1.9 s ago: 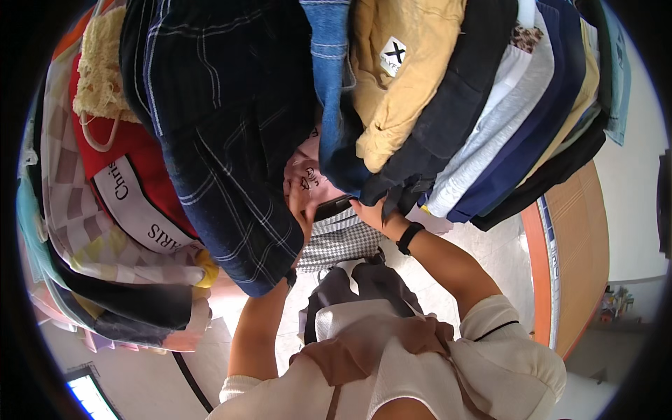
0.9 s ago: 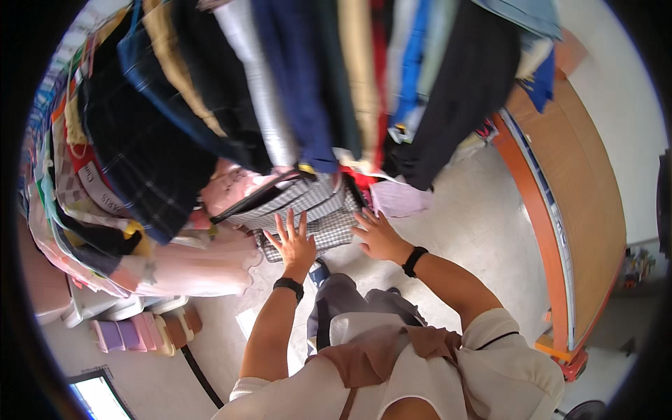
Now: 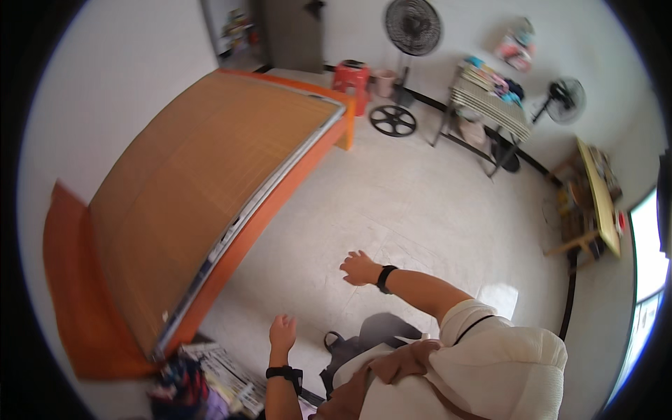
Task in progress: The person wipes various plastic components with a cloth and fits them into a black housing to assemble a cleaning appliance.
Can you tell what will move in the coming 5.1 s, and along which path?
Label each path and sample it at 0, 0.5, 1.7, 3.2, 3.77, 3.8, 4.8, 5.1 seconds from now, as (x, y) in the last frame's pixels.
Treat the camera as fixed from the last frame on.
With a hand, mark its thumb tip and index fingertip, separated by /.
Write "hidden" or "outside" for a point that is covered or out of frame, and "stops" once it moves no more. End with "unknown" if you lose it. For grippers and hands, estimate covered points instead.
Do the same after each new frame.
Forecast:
left hand: (294, 319)/(285, 315) (375, 202)/(369, 199) (398, 83)/(396, 85) (343, 76)/(339, 76) (343, 76)/(340, 77) (343, 77)/(340, 77) (338, 83)/(339, 84) (341, 83)/(341, 85)
right hand: (345, 279)/(344, 269) (417, 214)/(419, 212) (411, 99)/(413, 102) (350, 72)/(350, 65) (351, 75)/(349, 68) (351, 75)/(349, 68) (356, 64)/(354, 69) (358, 65)/(356, 70)

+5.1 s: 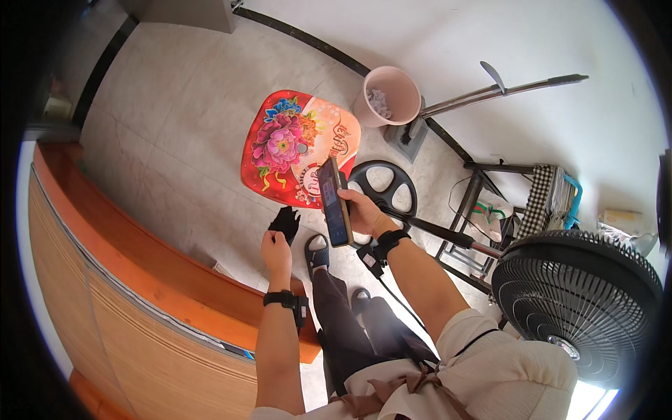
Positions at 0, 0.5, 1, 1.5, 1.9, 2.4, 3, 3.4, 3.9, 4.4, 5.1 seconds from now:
black cloth: (284, 225) (288, 239) (298, 235) (394, 294) (448, 291) (459, 259) (465, 263) (473, 262) (488, 273) (504, 293) (493, 249)
smartphone: (334, 202) (306, 168) (300, 160) (298, 153) (298, 153) hidden hidden hidden hidden hidden hidden
left hand: (277, 232)/(278, 235) (286, 243)/(285, 252) (288, 237)/(290, 250) (384, 295)/(378, 296) (426, 267)/(419, 255) (445, 210)/(445, 202) (475, 216)/(463, 213) (481, 217)/(458, 213) (483, 215)/(452, 218) (457, 222)/(451, 213) (467, 237)/(462, 234)
right hand: (339, 191)/(329, 196) (304, 190)/(312, 150) (291, 180)/(307, 142) (379, 285)/(363, 288) (444, 286)/(431, 280) (459, 264)/(450, 253) (464, 267)/(459, 256) (469, 264)/(462, 250) (480, 273)/(467, 269) (492, 294)/(479, 294) (482, 250)/(458, 252)

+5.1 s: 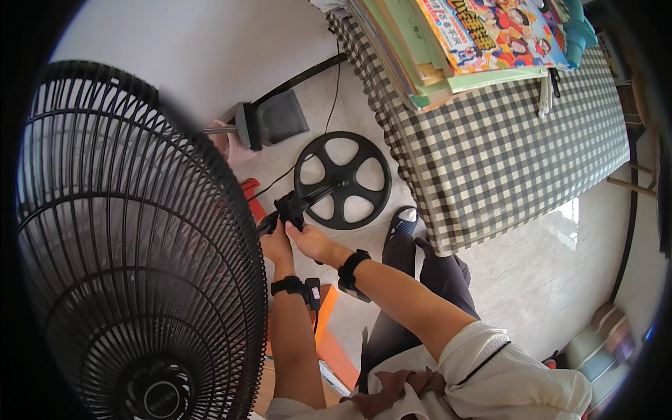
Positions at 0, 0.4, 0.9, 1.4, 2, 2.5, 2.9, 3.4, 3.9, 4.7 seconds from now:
black cloth: (291, 209) (348, 224) (597, 174) (590, 143) (619, 97) (604, 33) (568, 6) (560, 2) (547, 5) (366, 242)
blue plastic T-shaped handle: outside outside outside outside outside outside outside outside (543, 23) (424, 284)
left hand: (279, 215)/(273, 217) (282, 222)/(276, 227) (489, 141)/(456, 130) (586, 121)/(572, 99) (633, 135)/(629, 124) outside outside outside (581, 107)/(522, 75) (470, 291)/(419, 272)
right hand: (285, 223)/(293, 231) (353, 236)/(353, 237) (617, 149)/(578, 149) (619, 146)/(597, 138) (614, 69)/(594, 82) (608, 27)/(595, 26) outside/(564, 8) outside/(567, 14) (581, 30)/(545, 8) (404, 284)/(339, 190)

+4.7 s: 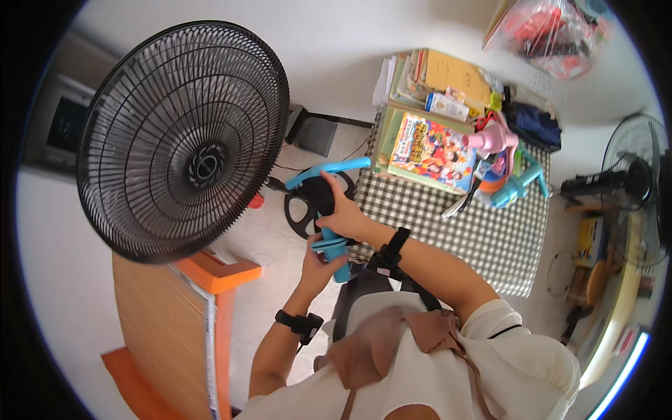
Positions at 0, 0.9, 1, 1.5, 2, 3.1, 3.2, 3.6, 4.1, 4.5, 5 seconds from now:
black cloth: (318, 195) (293, 197) (295, 196) (301, 199) (383, 176) (484, 217) (492, 233) (513, 222) (519, 199) (515, 190) (595, 161)
blue plastic T-shaped handle: (327, 218) (301, 198) (303, 197) (310, 190) (383, 155) (472, 172) (478, 185) (493, 205) (499, 216) (482, 222) (501, 197)
left hand: (344, 257)/(327, 234) (283, 191)/(277, 187) (282, 191)/(277, 188) (279, 198)/(274, 196) (343, 186)/(355, 179) (460, 216)/(453, 181) (463, 207)/(456, 178) (469, 243)/(478, 210) (463, 239)/(467, 205) (474, 237)/(488, 214) (480, 217)/(478, 184)
right hand: (319, 223)/(323, 173) (294, 215)/(302, 189) (294, 213)/(303, 188) (300, 218)/(308, 187) (371, 210)/(395, 157) (491, 254)/(489, 227) (504, 261)/(502, 231) (516, 246)/(522, 222) (522, 210)/(535, 179) (516, 223)/(538, 163) (572, 190)/(590, 145)

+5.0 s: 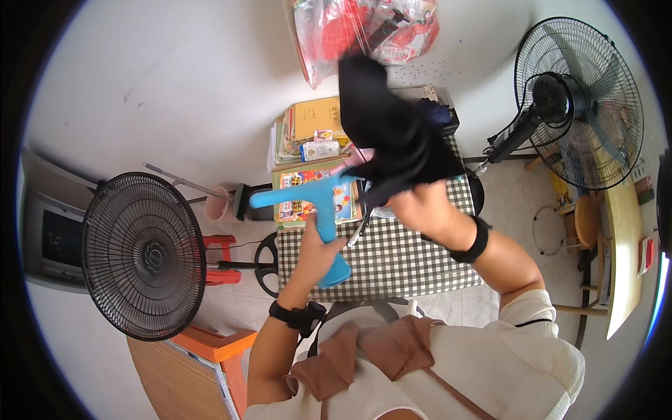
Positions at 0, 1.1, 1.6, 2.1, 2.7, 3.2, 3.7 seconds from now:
black cloth: (394, 136) (333, 179) (331, 183) (360, 207) (354, 201) (339, 200) (353, 192)
blue plastic T-shaped handle: (326, 220) (326, 176) (357, 167) (310, 176) (330, 169) (275, 177) (278, 195)
left hand: (339, 239)/(327, 213) (351, 226)/(328, 203) (359, 232)/(350, 222) (334, 224)/(320, 207) (346, 220)/(317, 205) (306, 211)/(278, 199) (311, 187)/(313, 186)
right hand: (375, 183)/(370, 129) (354, 218)/(349, 178) (344, 203)/(330, 178) (378, 214)/(365, 190) (336, 240)/(359, 218) (344, 202)/(344, 199) (331, 204)/(332, 201)

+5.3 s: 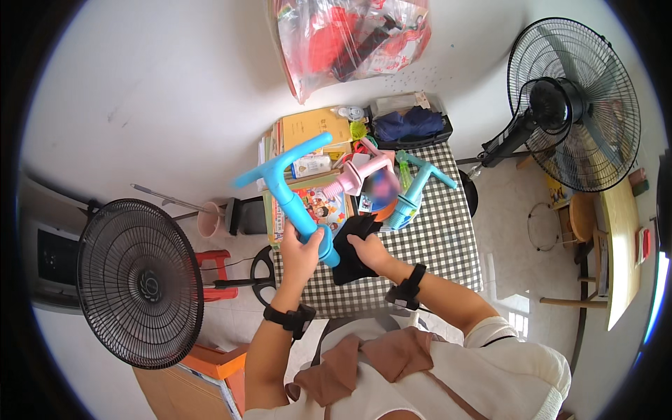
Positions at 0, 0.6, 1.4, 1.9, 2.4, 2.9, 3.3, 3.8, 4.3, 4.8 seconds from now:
black cloth: (356, 249) (353, 197) (426, 194) (400, 167) (431, 197) (466, 159) (386, 220) (433, 157) (366, 196) (356, 202)
blue plastic T-shaped handle: (292, 203) (299, 148) (306, 148) stops
pink plastic T-shaped handle: (360, 173) (360, 173) (370, 167) (391, 200) (373, 205) (358, 229) (370, 240) (349, 232) (367, 248) (361, 235)
left hand: (319, 229)/(306, 217) (315, 167)/(302, 165) (363, 193)/(351, 172) (373, 236)/(360, 218) (361, 250)/(343, 220) (375, 255)/(364, 234) (379, 265)/(373, 245) (352, 256)/(338, 244) (379, 255)/(368, 241) (378, 240)/(372, 219)
right hand: (348, 234)/(352, 244) (357, 192)/(357, 186) (421, 196)/(417, 197) (397, 155)/(390, 167) (418, 213)/(414, 199) (443, 180)/(439, 157) (403, 236)/(397, 211) (422, 191)/(426, 172) (387, 204)/(376, 160) (381, 238)/(360, 200)

